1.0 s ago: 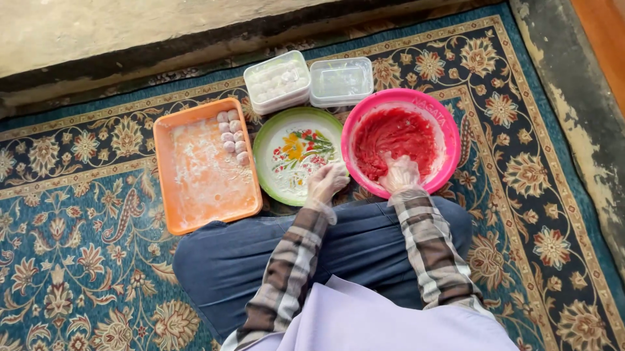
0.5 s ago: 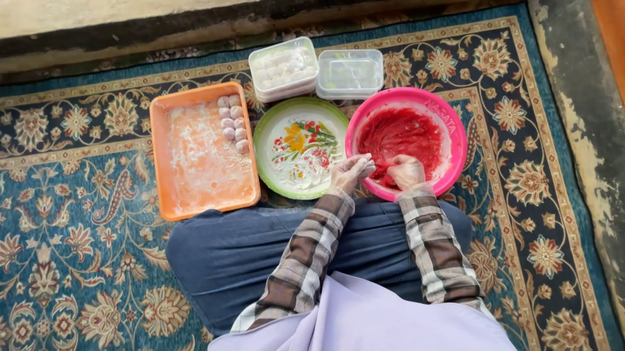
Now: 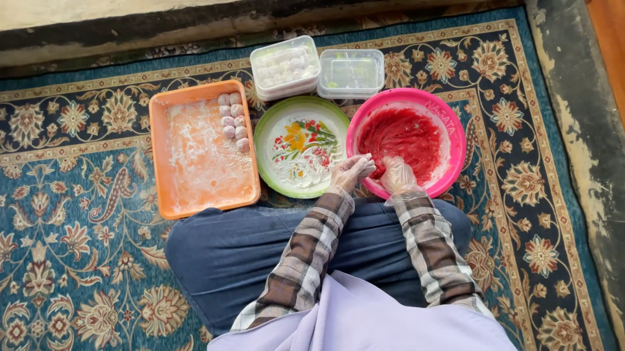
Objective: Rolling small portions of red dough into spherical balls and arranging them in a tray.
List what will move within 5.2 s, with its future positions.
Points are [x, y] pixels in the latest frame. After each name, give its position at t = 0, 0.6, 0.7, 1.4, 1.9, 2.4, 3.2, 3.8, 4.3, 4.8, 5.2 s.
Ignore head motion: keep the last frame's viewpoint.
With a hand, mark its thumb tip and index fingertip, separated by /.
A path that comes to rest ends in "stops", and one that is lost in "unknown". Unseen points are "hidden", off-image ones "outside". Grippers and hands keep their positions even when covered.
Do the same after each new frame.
small portion of red dough: hidden [389, 168] [391, 168] [399, 165] [407, 162] [420, 156] [445, 147] [403, 175] [440, 170] [369, 160] [328, 186]
left hand: [366, 160]/[368, 154] [367, 162]/[370, 156] [367, 163]/[371, 158] [374, 166]/[374, 167] [375, 170]/[377, 175] [379, 173]/[380, 176] [424, 165]/[422, 150] [388, 172]/[387, 175] [400, 169]/[393, 172] [355, 161]/[370, 166] [330, 190]/[334, 181]
right hand: [386, 175]/[381, 166] [388, 170]/[388, 163] [389, 166]/[391, 160] [396, 161]/[405, 157] [398, 161]/[408, 154] [412, 154]/[425, 150] [448, 144]/[461, 142] [394, 177]/[400, 174] [435, 184]/[434, 190] [363, 182]/[361, 161] [342, 202]/[326, 197]

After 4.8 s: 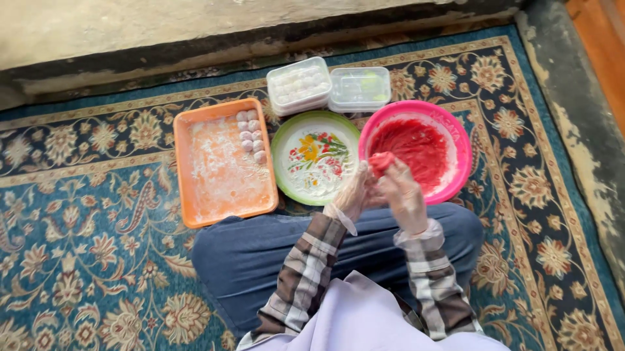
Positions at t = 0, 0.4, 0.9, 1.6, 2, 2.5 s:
small portion of red dough: [382, 162] [345, 186] [334, 186] [311, 175] [323, 169] [337, 156]
left hand: [368, 164]/[382, 169] [347, 189]/[350, 182] [344, 190]/[344, 180] [314, 175]/[311, 164] [321, 181]/[319, 162] [349, 207]/[348, 192]
right hand: [378, 180]/[375, 161] [358, 199]/[345, 196] [349, 198]/[343, 191] [386, 159]/[339, 139] [321, 176]/[322, 158] [338, 149]/[335, 150]

